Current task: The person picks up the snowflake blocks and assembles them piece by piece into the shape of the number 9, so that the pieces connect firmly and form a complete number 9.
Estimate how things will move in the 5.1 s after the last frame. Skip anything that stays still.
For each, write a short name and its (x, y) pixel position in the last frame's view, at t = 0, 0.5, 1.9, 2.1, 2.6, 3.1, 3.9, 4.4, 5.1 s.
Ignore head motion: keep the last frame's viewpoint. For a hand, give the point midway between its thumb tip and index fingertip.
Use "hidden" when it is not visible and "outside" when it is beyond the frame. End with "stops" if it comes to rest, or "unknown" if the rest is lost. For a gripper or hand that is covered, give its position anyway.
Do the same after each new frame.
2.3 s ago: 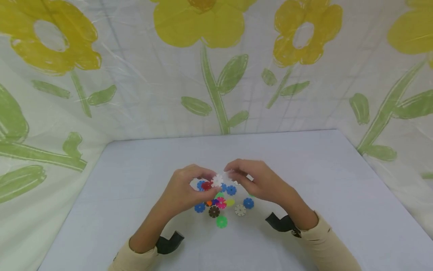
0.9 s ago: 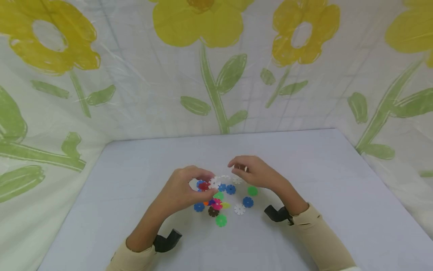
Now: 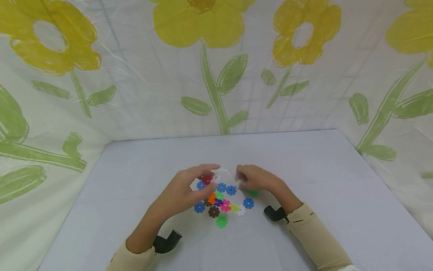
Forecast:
white snowflake block: (237, 181) (236, 175) (233, 176) (230, 175) (222, 183) (215, 181) stops
white snowflake block: (241, 211) (241, 211) (241, 211) (241, 211) (241, 211) (241, 211) (241, 211) (237, 209) (232, 175)
right hand: (236, 184) (235, 173) (230, 173) (227, 172) (219, 173) (224, 182) (235, 206) (236, 210) (228, 177)

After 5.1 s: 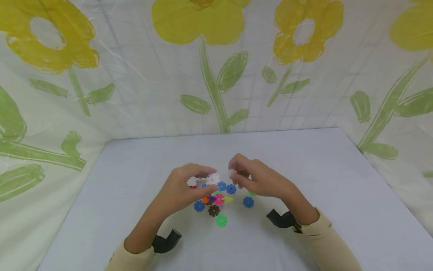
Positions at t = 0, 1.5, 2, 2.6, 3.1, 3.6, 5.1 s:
multicolored snowflake block chain: (208, 193) (213, 194) (214, 194) (199, 189) (194, 190) (195, 190) (210, 191)
white snowflake block: (232, 175) (221, 176) (218, 175) (196, 165) (191, 162) (193, 164) (213, 172)
brown snowflake block: (214, 210) (214, 210) (214, 210) (214, 210) (214, 210) (222, 209) (223, 175)
left hand: (214, 182) (214, 180) (212, 179) (194, 166) (187, 164) (189, 165) (212, 176)
right hand: (228, 176) (216, 180) (217, 177) (225, 186) (215, 212) (218, 211) (222, 178)

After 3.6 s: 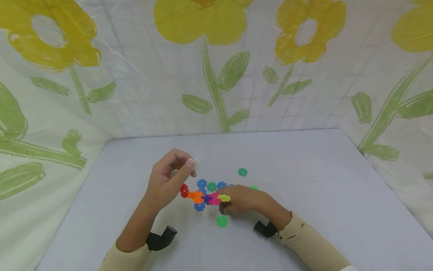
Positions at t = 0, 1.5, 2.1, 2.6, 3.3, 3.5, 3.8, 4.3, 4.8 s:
multicolored snowflake block chain: (196, 190) (211, 191) (214, 189) (211, 189) (208, 191) (207, 191) (205, 189) stops
white snowflake block: (194, 163) (215, 172) (217, 169) (213, 172) (204, 179) (203, 179) (199, 177) stops
brown snowflake block: (223, 209) (224, 175) (228, 169) (225, 172) (216, 181) (214, 182) (211, 179) stops
brown snowflake block: (209, 201) (209, 201) (209, 201) (209, 201) (209, 201) (209, 201) (209, 201) (210, 203) (215, 208)
left hand: (190, 164) (212, 176) (215, 174) (216, 176) (215, 186) (214, 186) (211, 183) stops
right hand: (218, 210) (223, 177) (225, 167) (220, 170) (217, 201) (212, 206) (211, 201) (213, 206) (212, 208)

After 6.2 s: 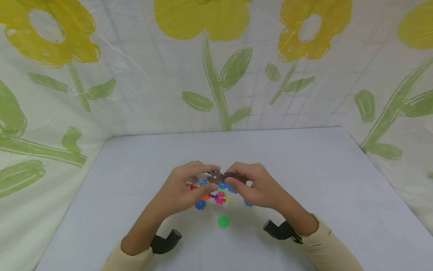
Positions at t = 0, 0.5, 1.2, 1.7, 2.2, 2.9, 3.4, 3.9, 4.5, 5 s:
multicolored snowflake block chain: (206, 189) (209, 189) (210, 188) (204, 188) (208, 188) (214, 191) (216, 189) (217, 188) (220, 187) (215, 184)
brown snowflake block: (215, 177) (215, 177) (206, 176) (199, 172) (198, 169) hidden hidden hidden hidden hidden
brown snowflake block: (227, 176) (225, 176) (217, 172) (212, 172) (210, 169) (218, 174) (219, 175) (219, 175) (211, 172) (204, 167)
light green snowflake block: hidden hidden hidden (252, 187) (241, 174) (229, 176) (229, 176) (227, 175) (221, 172) (215, 167)
left hand: (215, 179) (218, 180) (212, 179) (207, 174) (206, 171) (213, 176) (215, 177) (215, 176) (219, 175) (214, 170)
right hand: (223, 182) (221, 183) (230, 177) (251, 190) (238, 176) (227, 176) (226, 176) (225, 177) (228, 166) (240, 167)

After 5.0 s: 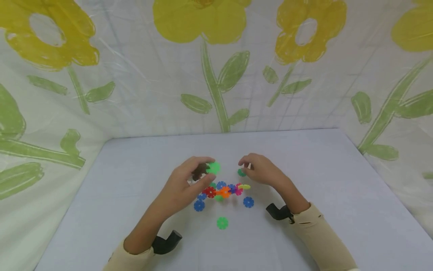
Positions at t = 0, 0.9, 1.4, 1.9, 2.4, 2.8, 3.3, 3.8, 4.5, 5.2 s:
brown snowflake block: (202, 168) (204, 169) (204, 170) (206, 172) (208, 175) (204, 175) hidden hidden hidden hidden
light green snowflake block: (213, 168) (215, 170) (215, 170) (217, 172) (219, 175) (215, 175) (201, 168) (193, 163) (192, 165) (201, 173)
dark green snowflake block: (242, 172) (241, 173) (229, 170) (228, 171) (229, 173) (226, 173) (210, 166) (202, 159) (204, 163) (212, 169)
light green snowflake block: (222, 223) (222, 223) (222, 223) (222, 223) (222, 223) (222, 223) (222, 223) (222, 222) (209, 223) (225, 174)
left hand: (212, 171) (213, 173) (214, 173) (215, 175) (217, 178) (216, 178) (205, 170) (198, 163) (200, 165) (209, 174)
right hand: (239, 168) (241, 174) (227, 175) (226, 177) (226, 179) (222, 179) (219, 188) (220, 224) (209, 221) (225, 174)

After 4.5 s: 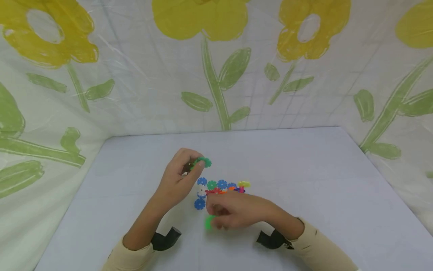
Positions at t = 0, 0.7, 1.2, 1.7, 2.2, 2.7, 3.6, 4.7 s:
multicolored snowflake block chain: (207, 184) (214, 183) (217, 186) (219, 187) (213, 171) (221, 176) (223, 179) (203, 188)
light green snowflake block: (193, 164) (202, 172) hidden hidden hidden hidden hidden hidden
dark green snowflake block: (204, 162) (213, 168) (217, 171) (212, 174) (186, 152) (202, 161) (207, 164) (206, 169)
light green snowflake block: (210, 222) (226, 174) (226, 174) (224, 174) (197, 148) (213, 158) (217, 164) (213, 177)
left hand: (200, 164) (210, 173) (213, 174) (218, 176) (193, 152) (210, 161) (214, 165) (203, 171)
right hand: (210, 220) (226, 173) (226, 174) (225, 171) (239, 149) (230, 159) (225, 166) (216, 181)

